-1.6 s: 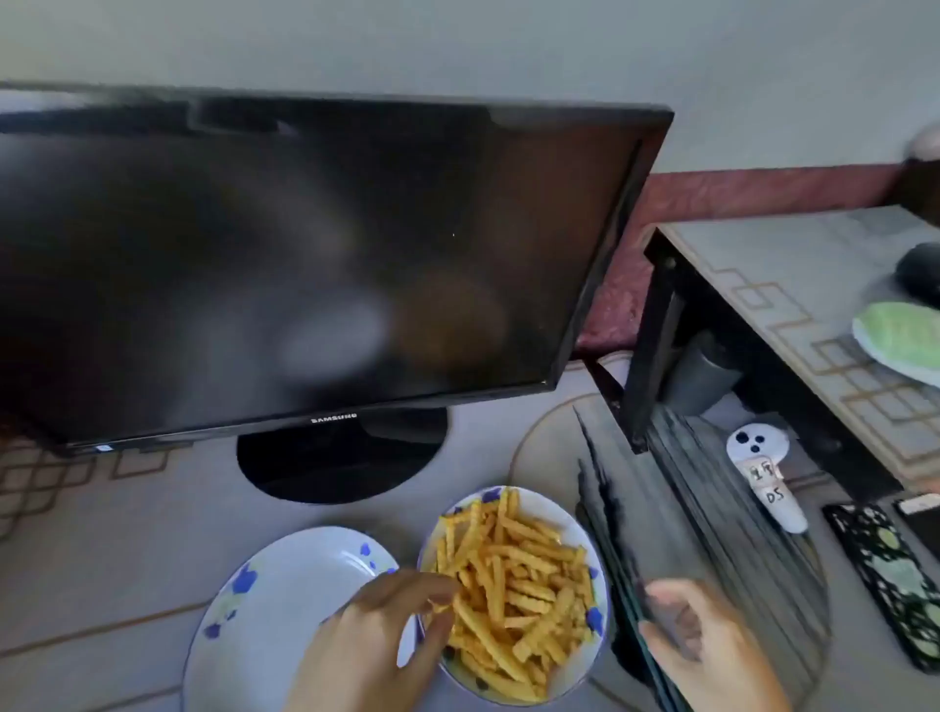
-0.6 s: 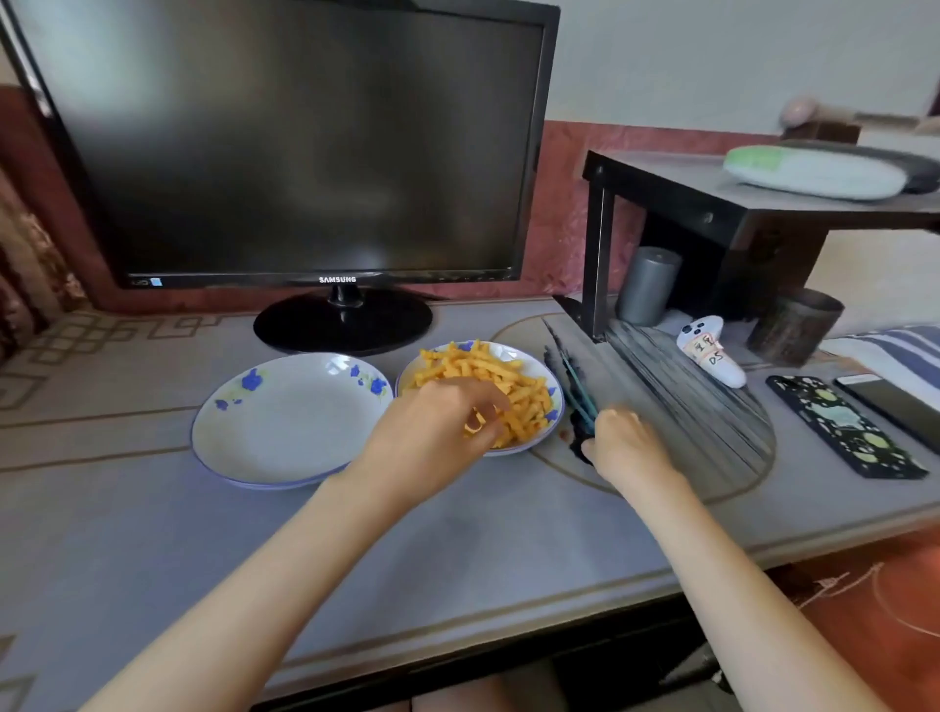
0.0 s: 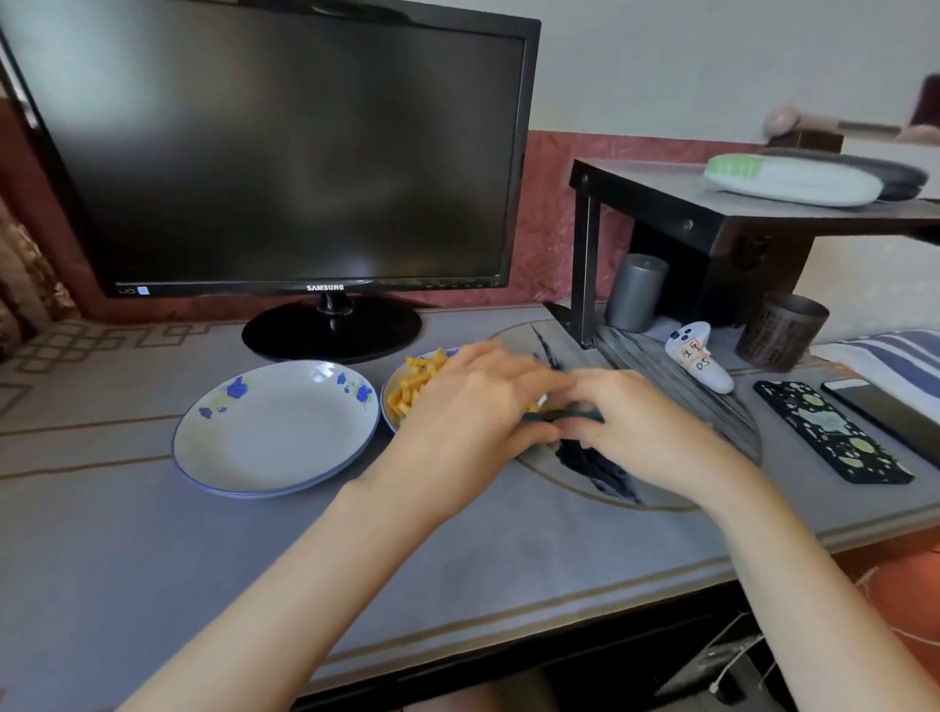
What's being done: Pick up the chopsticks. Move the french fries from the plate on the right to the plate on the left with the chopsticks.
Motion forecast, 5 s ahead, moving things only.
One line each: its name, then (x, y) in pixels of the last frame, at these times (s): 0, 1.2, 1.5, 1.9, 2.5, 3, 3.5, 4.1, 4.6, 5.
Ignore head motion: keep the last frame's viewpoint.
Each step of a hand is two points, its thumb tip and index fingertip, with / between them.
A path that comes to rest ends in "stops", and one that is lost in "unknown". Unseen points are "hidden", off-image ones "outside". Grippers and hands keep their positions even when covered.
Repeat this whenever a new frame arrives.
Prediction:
pair of teal chopsticks: (566, 415) (547, 399) (537, 406) (551, 400) (600, 360) (583, 346) (581, 355) (585, 362) (418, 358) (551, 345)
short crinkle-cut french fry: hidden hidden hidden hidden hidden hidden (444, 391) (449, 389) (304, 412) (301, 434)
left hand: (553, 427)/(560, 382) (502, 430)/(497, 418) (510, 432)/(504, 421) (517, 432)/(510, 420) (298, 426)/(306, 406) (204, 407)/(170, 386) (183, 437)/(189, 413) stops
right hand: (544, 426)/(532, 422) (551, 371)/(534, 379) (541, 344)/(520, 381) (558, 334)/(545, 393) (626, 320)/(599, 351) (601, 311)/(582, 342) (595, 326)/(576, 354) (606, 339)/(590, 355) (434, 333)/(414, 358) (557, 322)/(542, 343)

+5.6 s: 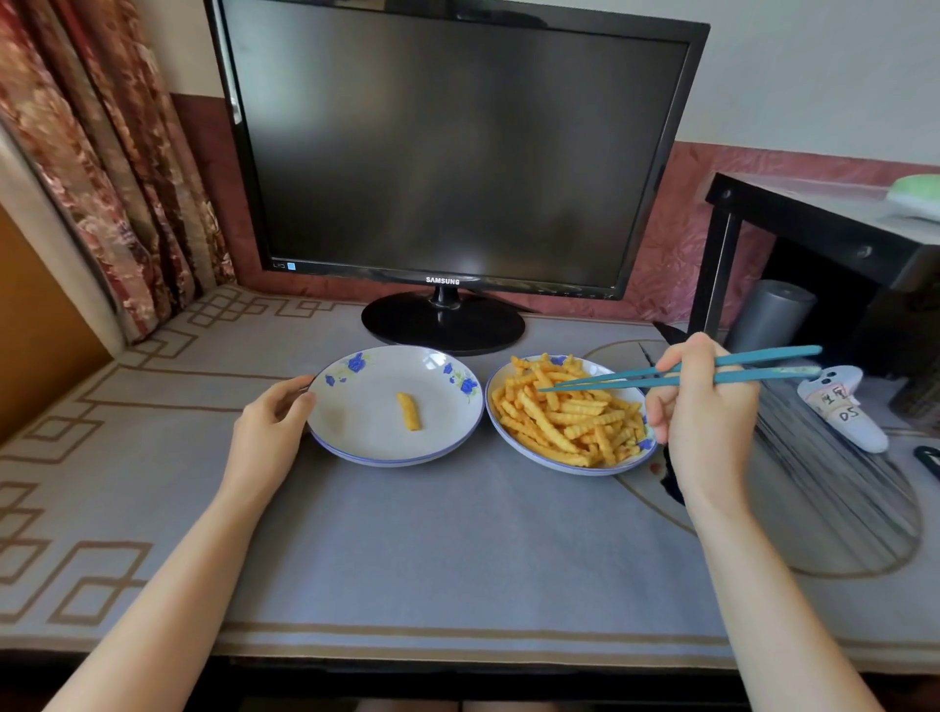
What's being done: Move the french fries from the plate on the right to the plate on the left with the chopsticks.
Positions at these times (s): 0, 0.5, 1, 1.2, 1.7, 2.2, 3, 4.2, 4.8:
pair of teal chopsticks: (679, 374) (552, 352) (664, 372) (690, 388) (693, 389) (524, 351) (669, 378) (644, 321) (633, 331)
curved french fry: hidden (416, 372) (383, 399) stops
long thick french fry: hidden hidden hidden (536, 419) (538, 416) (405, 386) (432, 393) stops
right hand: (691, 346)/(665, 371) (565, 323)/(543, 350) (671, 346)/(655, 368) (698, 358)/(676, 386) (706, 355)/(681, 384) (540, 322)/(517, 349) (675, 346)/(651, 374) (655, 291)/(630, 316) (645, 299)/(622, 324)

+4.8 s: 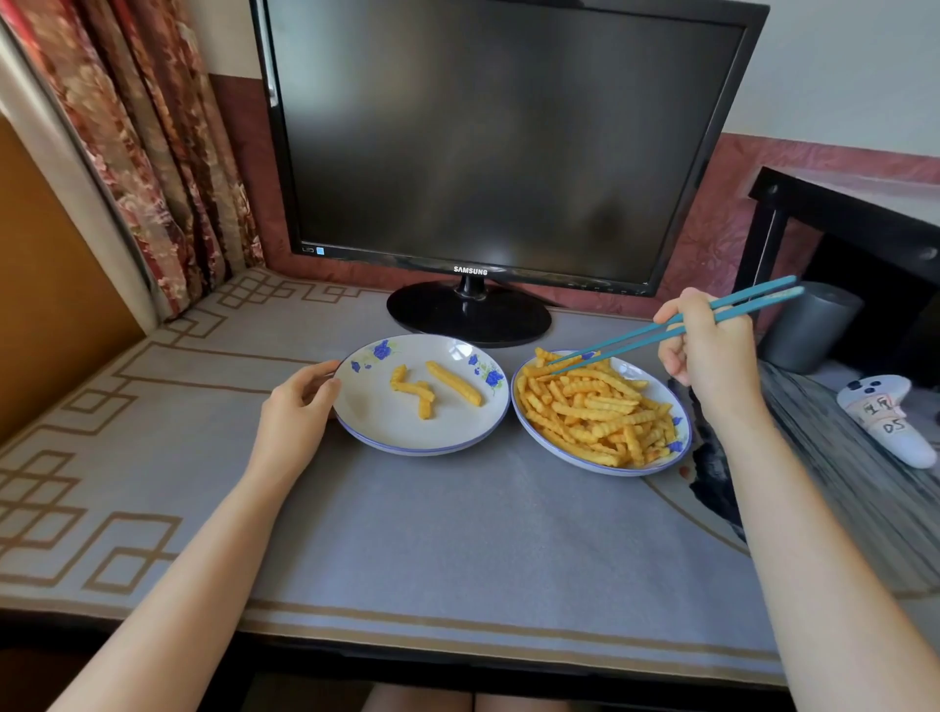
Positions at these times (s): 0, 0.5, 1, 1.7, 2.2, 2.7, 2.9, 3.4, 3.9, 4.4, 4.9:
pair of teal chopsticks: (670, 329) (697, 325) (563, 334) (699, 374) (662, 368) (676, 354) (584, 354) (692, 358) (665, 362) (684, 364) (513, 350)
long bent french fry: (562, 363) (568, 358) (438, 364) (401, 368) stops
small french fry: hidden hidden hidden hidden (535, 389) (517, 352) (445, 376) (436, 394) stops
long straight french fry: hidden hidden hidden hidden hidden hidden hidden (541, 382) (542, 382) (538, 362) (392, 385)
right hand: (684, 296)/(659, 321) (717, 295)/(693, 319) (580, 302)/(558, 329) (714, 350)/(694, 369) (673, 338)/(650, 362) (685, 329)/(667, 352) (599, 327)/(582, 352) (702, 334)/(680, 353) (684, 341)/(659, 357) (707, 355)/(691, 359) (538, 333)/(515, 347)

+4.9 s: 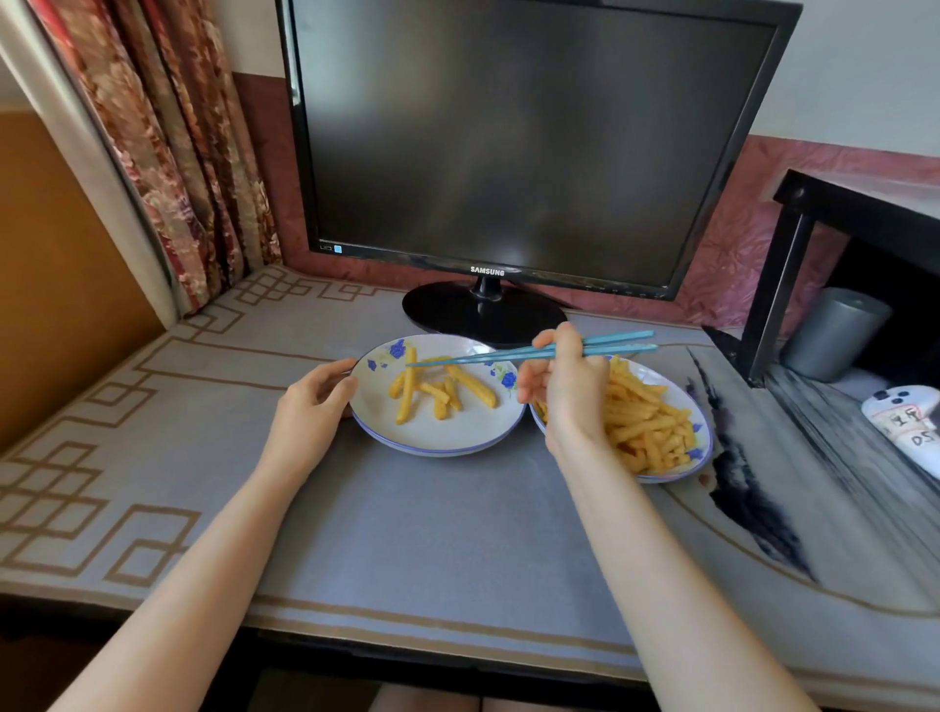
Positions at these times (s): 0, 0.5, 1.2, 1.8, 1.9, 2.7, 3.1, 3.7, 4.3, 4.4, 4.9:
pair of teal chopsticks: (532, 352) (706, 343) (699, 356) (527, 362) (558, 357) (712, 391) (715, 393) (559, 371) (730, 375) (750, 378) (767, 383)
crinkle-cut french fry: hidden hidden (577, 359) (421, 386) (417, 394) stops
crinkle-cut french fry: hidden hidden hidden hidden hidden (553, 406) (557, 404) (427, 392) (417, 426) stops
right hand: (558, 336)/(534, 349) (720, 317)/(690, 336) (718, 326)/(686, 353) (550, 318)/(526, 354) (576, 323)/(550, 354) (723, 363)/(703, 385) (735, 364)/(710, 387) (582, 339)/(560, 365) (747, 353)/(726, 369) (768, 357)/(746, 370) (783, 355)/(753, 375)

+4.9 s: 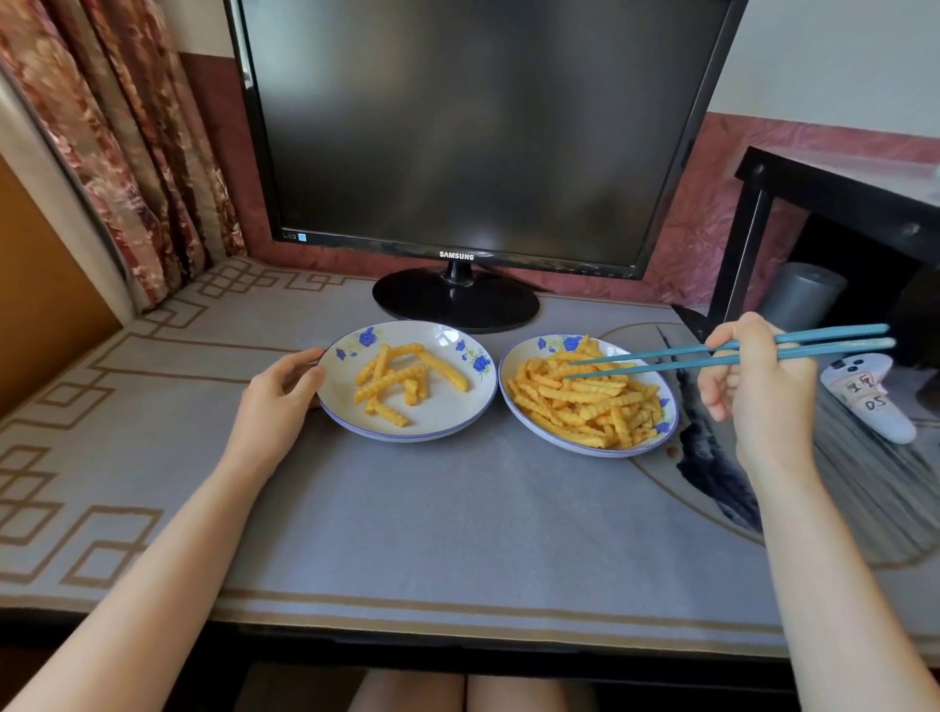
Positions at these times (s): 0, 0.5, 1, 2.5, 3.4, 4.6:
pair of teal chopsticks: (726, 354) (715, 346) (552, 342) (702, 340) (712, 336) (673, 347)
crinkle-cut french fry: (570, 368) (560, 349) (425, 381) (420, 409) stops
crinkle-cut french fry: hidden hidden hidden (537, 338) (441, 370) (441, 370)
right hand: (740, 326)/(712, 347) (731, 321)/(712, 342) (573, 310)/(551, 336) (723, 314)/(694, 334) (720, 313)/(692, 332) (675, 305)/(649, 349)

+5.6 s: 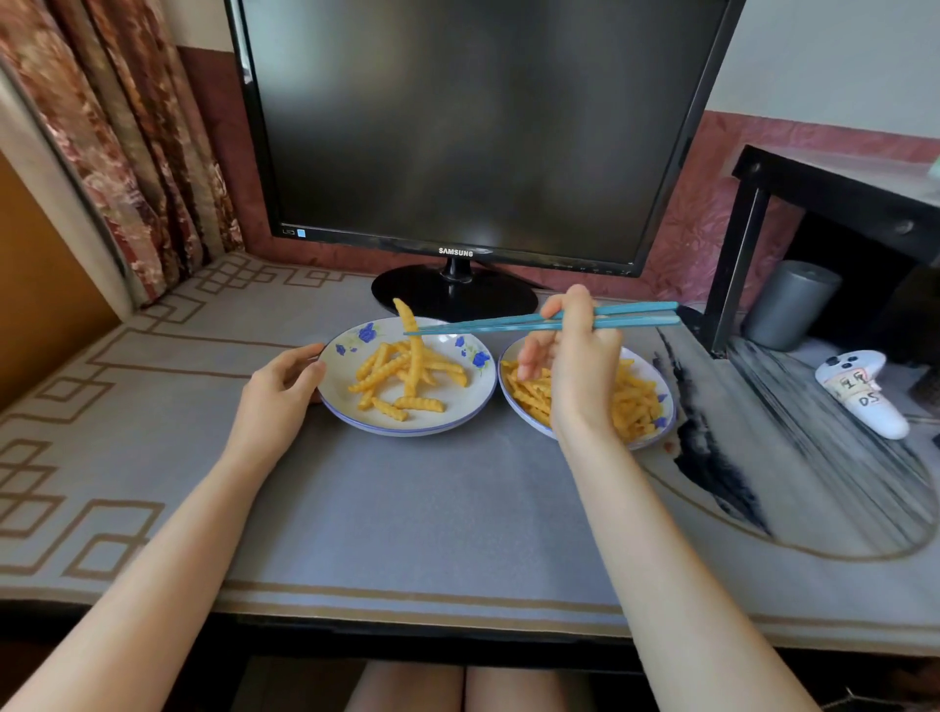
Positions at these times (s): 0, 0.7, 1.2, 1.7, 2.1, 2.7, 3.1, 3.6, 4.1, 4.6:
pair of teal chopsticks: (543, 321) (679, 339) (653, 345) (579, 338) (570, 339) (658, 336) (640, 340) (582, 331) (673, 330) (675, 334)
long curved french fry: (413, 345) (398, 361) stops
crinkle-cut french fry: hidden hidden (518, 360) (433, 352) (409, 380) stops
thin french fry: hidden hidden hidden hidden hidden (522, 360) (528, 359) (442, 348) (430, 397) (430, 397)
right hand: (563, 303)/(539, 322) (689, 316)/(663, 336) (669, 316)/(641, 341) (595, 306)/(573, 338) (588, 307)/(566, 337) (669, 308)/(641, 331) (655, 310)/(629, 337) (597, 301)/(575, 329) (686, 305)/(664, 324) (688, 306)/(660, 329)

